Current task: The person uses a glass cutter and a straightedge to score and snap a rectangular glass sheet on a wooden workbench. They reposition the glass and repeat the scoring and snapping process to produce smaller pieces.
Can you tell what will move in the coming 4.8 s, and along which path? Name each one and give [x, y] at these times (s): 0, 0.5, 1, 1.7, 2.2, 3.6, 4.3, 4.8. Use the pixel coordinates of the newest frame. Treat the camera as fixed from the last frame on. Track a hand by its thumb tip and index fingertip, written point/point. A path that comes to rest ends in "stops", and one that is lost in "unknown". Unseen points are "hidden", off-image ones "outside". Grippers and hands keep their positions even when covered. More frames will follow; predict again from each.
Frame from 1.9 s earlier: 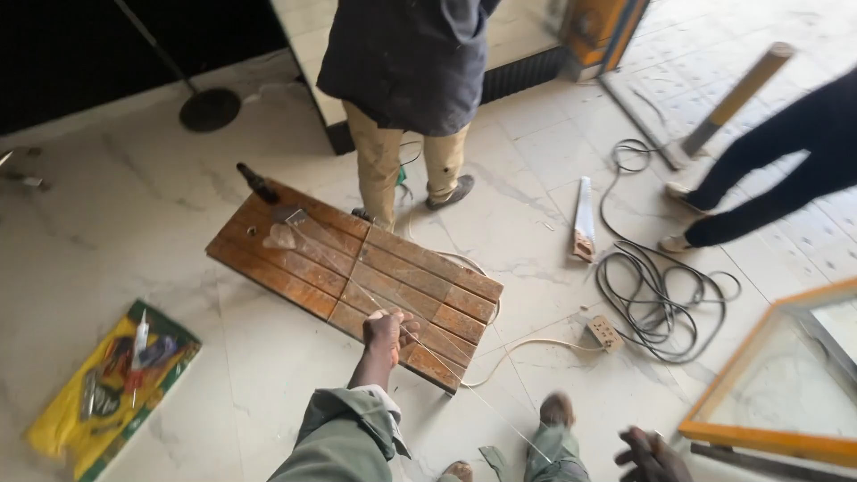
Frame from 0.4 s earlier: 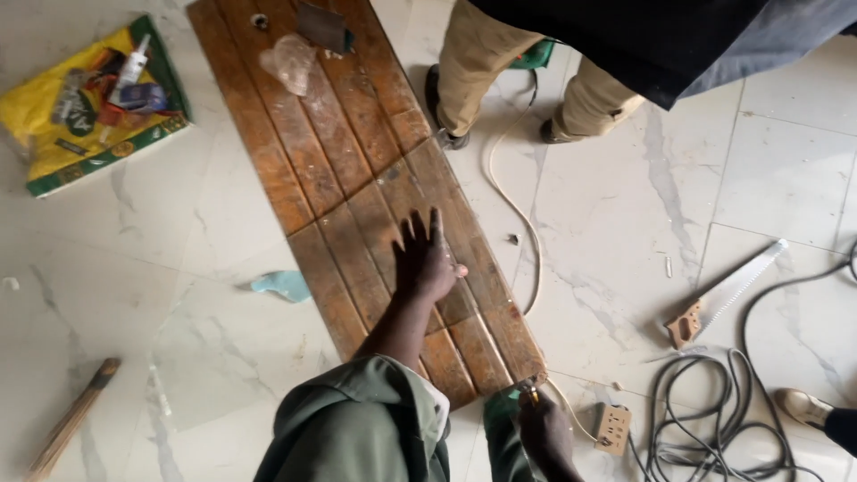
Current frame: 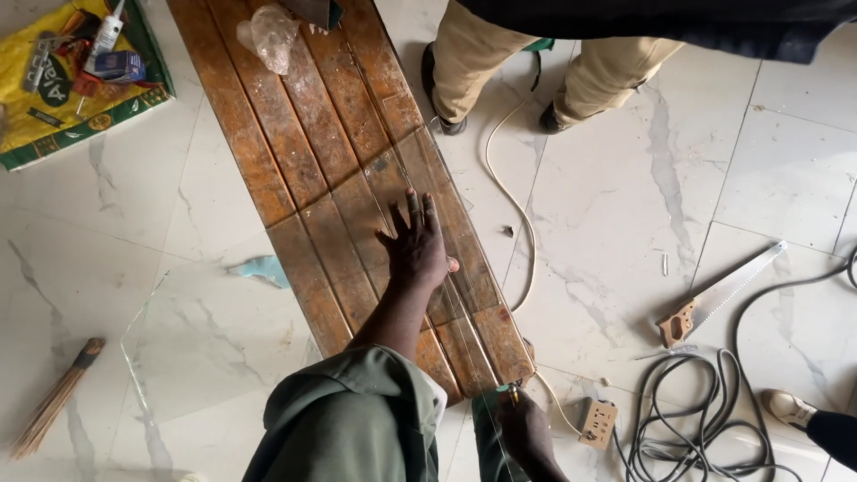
yellow-handled glass cutter: [514, 398] [516, 393] [515, 394] [520, 395] [520, 395] [521, 392] [534, 373] [524, 298]
right hand: [506, 407]/[497, 405] [509, 394]/[499, 409] [506, 392]/[496, 408] [511, 393]/[501, 407] [510, 391]/[501, 405] [511, 391]/[502, 406] [513, 369]/[515, 383] [524, 301]/[518, 299]

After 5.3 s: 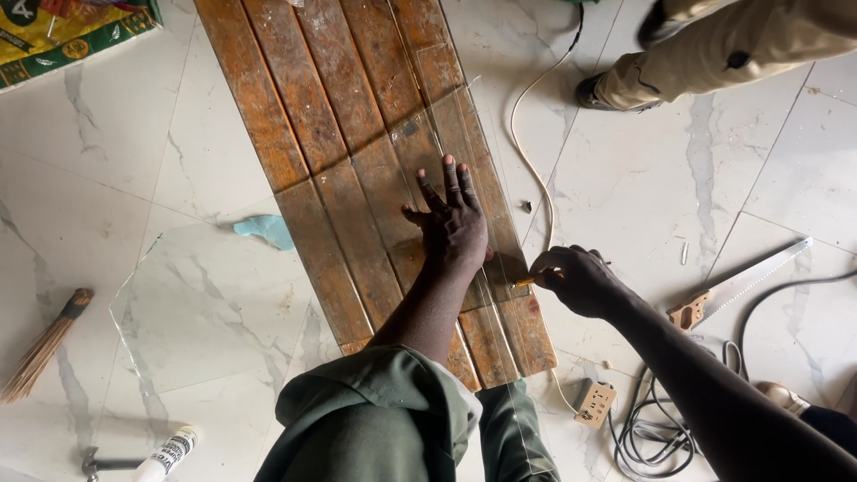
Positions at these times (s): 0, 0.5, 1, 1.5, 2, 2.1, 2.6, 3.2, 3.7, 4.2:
yellow-handled glass cutter: [552, 274] [552, 275] [539, 210] [530, 184] [563, 251] [560, 257] [561, 245] [510, 108] [507, 108] [525, 86]
long glass straightedge: [471, 241] [478, 251] [481, 248] [480, 238] [486, 235] [487, 239] [489, 229] [477, 225] stops
left hand: [487, 256]/[459, 168] [483, 256]/[459, 168] [483, 255]/[459, 168] [491, 238]/[460, 155] [494, 239]/[462, 154] [494, 239]/[462, 154] [473, 196]/[462, 147] [473, 214]/[458, 154] stops
right hand: [533, 278]/[534, 273] [530, 280]/[532, 276] [507, 218]/[516, 220] [507, 199]/[511, 204] [559, 252]/[555, 248] [548, 255]/[545, 251] [539, 248]/[536, 251] [503, 109]/[500, 111] [499, 110]/[497, 114] [504, 92]/[511, 92]

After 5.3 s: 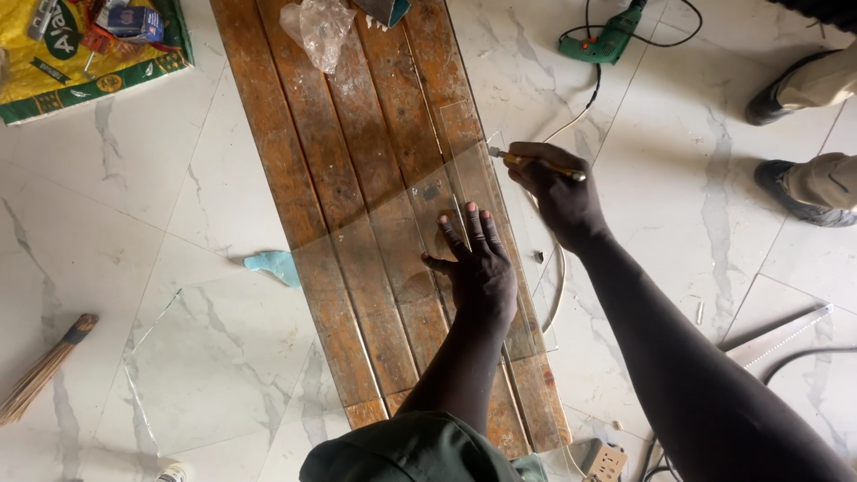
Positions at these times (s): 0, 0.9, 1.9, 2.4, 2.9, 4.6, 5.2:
yellow-handled glass cutter: [538, 163] [511, 179] [511, 206] [526, 270] [546, 354] [674, 421] [466, 62]
long glass straightedge: [509, 308] [500, 288] [500, 288] [500, 288] [500, 288] hidden [389, 43]
left hand: [488, 261]/[483, 213] [488, 262]/[485, 214] [493, 256]/[486, 204] [518, 305]/[488, 217] [491, 250]/[486, 213] [470, 328]/[446, 266] [433, 313]/[435, 275]
right hand: [511, 156]/[508, 142] [489, 166]/[482, 161] [490, 185]/[484, 184] [506, 252]/[500, 238] [527, 332]/[518, 320] [677, 398]/[664, 399] [473, 58]/[477, 81]

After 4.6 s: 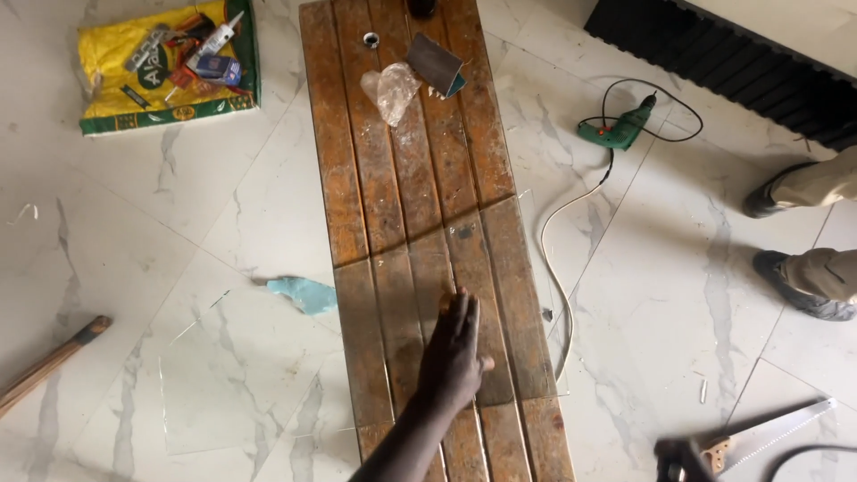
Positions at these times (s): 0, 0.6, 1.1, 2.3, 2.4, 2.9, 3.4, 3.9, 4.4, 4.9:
yellow-handled glass cutter: [674, 469] [524, 134] [596, 205] [582, 447] [578, 446] [561, 433] [501, 460] [476, 463] stops
large clear glass sheet: [362, 332] [362, 332] [362, 332] [406, 323] [408, 323] [406, 324] [396, 323] stops
long glass straightedge: hidden [448, 114] [480, 143] hidden hidden hidden hidden hidden [450, 106] [450, 106]
short narrow glass strip: hidden hidden hidden hidden hidden hidden hidden [579, 312] [583, 316] [618, 341]
left hand: [488, 358]/[475, 297] [454, 342]/[462, 305] [451, 348]/[470, 305] [623, 355]/[579, 350] [626, 354]/[582, 350] [626, 353]/[580, 348] [620, 329]/[630, 308] [509, 307]/[485, 274] stops
right hand: [676, 449]/[664, 450] [513, 132]/[515, 150] [582, 195]/[576, 200] [598, 443]/[588, 433] [591, 449]/[582, 444] [584, 437]/[574, 428] [534, 475]/[528, 469] [602, 315]/[580, 346] [604, 318]/[578, 354] [630, 359]/[604, 394]

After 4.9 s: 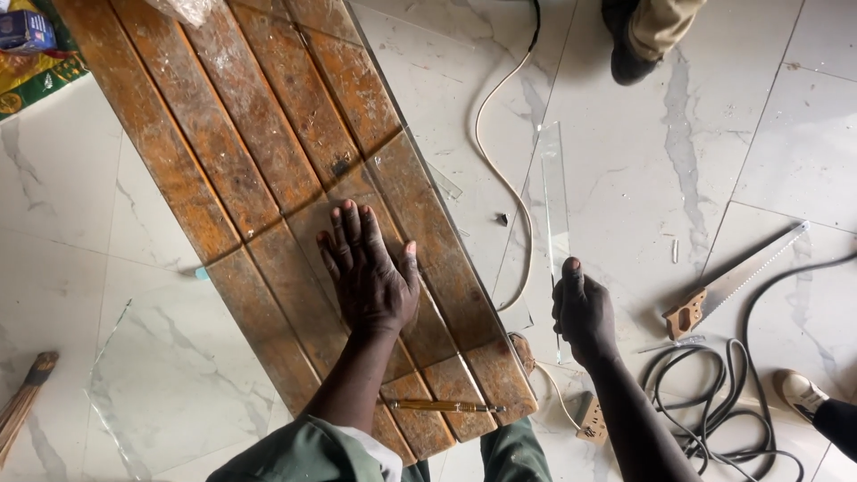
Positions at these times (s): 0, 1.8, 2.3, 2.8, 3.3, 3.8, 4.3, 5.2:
yellow-handled glass cutter: [443, 406] [443, 406] [443, 406] [443, 406] [443, 406] [448, 400] [497, 477] [523, 434]
large clear glass sheet: [292, 295] [241, 344] [212, 213] [89, 221] [94, 244] stops
short narrow glass strip: [557, 241] hidden hidden hidden [295, 473] [338, 436] [331, 428] [357, 418]
left hand: [413, 242]/[365, 207] [138, 406]/[200, 374] [102, 262]/[162, 246] [67, 321]/[79, 325] [297, 472]/[294, 478] [323, 426]/[338, 439] [343, 400]/[358, 406] [367, 425]/[381, 416]

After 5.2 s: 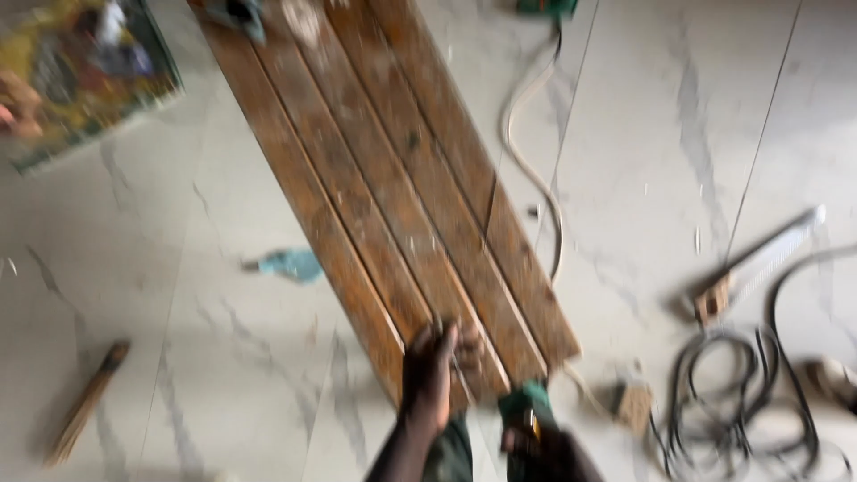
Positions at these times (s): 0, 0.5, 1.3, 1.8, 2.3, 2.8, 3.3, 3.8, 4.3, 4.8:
yellow-handled glass cutter: [572, 375] [583, 353] [563, 239] [604, 309] [569, 350] [547, 327] [587, 287] [584, 257] [571, 322] [566, 314]
short narrow glass strip: [442, 328] [425, 342] [441, 275] [437, 276] [432, 274] [450, 295] [446, 293] stops
left hand: [452, 330]/[460, 329] [425, 335]/[434, 334] [434, 299]/[439, 310] [448, 308]/[449, 321] [470, 282]/[462, 248] [475, 288]/[467, 263] [485, 256]/[476, 235] [489, 254]/[481, 228] stops

